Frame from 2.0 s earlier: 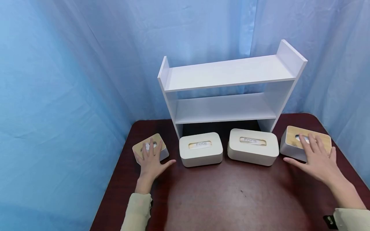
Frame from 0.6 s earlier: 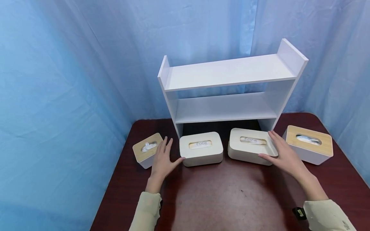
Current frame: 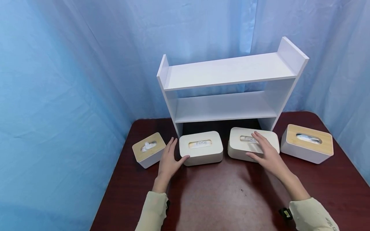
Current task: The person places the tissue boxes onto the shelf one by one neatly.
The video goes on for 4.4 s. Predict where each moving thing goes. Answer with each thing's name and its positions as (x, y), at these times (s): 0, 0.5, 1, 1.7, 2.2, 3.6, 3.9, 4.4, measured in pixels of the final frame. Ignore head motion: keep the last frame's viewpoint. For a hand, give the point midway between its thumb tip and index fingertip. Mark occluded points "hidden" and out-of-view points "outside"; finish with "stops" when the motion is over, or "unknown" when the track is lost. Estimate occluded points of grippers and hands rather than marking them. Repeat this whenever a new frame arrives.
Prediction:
cream rounded tissue box: (201, 148) (201, 148) (201, 148) (201, 148) (201, 148) (204, 144) (205, 140) (206, 134)
left hand: (186, 146) (186, 146) (187, 148) (186, 147) (185, 150) (187, 146) (188, 142) (188, 137)
right hand: (250, 143) (241, 143) (232, 147) (225, 152) (222, 150) (229, 145) (231, 140) (233, 134)

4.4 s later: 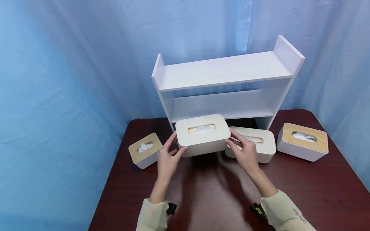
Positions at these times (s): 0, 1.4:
cream rounded tissue box: (202, 135) (199, 106)
left hand: (185, 138) (180, 110)
right hand: (230, 135) (226, 106)

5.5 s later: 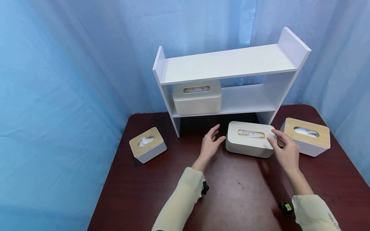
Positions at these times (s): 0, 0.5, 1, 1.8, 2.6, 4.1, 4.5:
cream rounded tissue box: (251, 139) (251, 139) (252, 139) (253, 137) (257, 131) (256, 102) (254, 98)
left hand: (224, 130) (231, 135) (234, 136) (233, 137) (234, 131) (235, 109) (237, 110)
right hand: (272, 134) (276, 140) (274, 142) (275, 142) (283, 137) (285, 104) (281, 102)

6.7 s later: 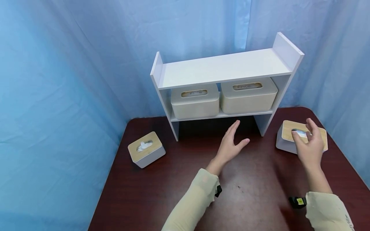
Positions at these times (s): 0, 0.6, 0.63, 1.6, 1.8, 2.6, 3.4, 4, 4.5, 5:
large white tissue box with wooden lid: (301, 139) (301, 139) (301, 139) (299, 144) (299, 145) (300, 142) (286, 138) (274, 130) (262, 128) (247, 124)
left hand: (246, 129) (253, 138) (253, 138) (273, 147) (278, 149) (278, 147) (263, 141) (250, 135) (237, 132) (224, 130)
right hand: (303, 124) (318, 135) (316, 136) unknown

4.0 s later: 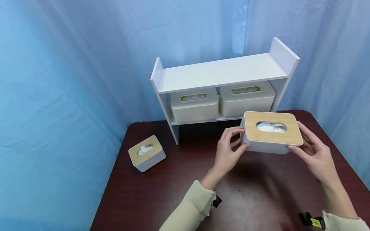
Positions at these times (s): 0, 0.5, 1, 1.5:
large white tissue box with wooden lid: (271, 132) (259, 129) (245, 125) (232, 118)
left hand: (249, 137) (236, 135) (223, 132) (210, 127)
right hand: (295, 135) (285, 132) (273, 127) (260, 121)

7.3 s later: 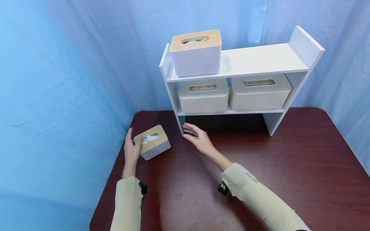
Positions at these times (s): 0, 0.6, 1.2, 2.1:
small white tissue box with wooden lid: (152, 142) (152, 142) (152, 142) (160, 143)

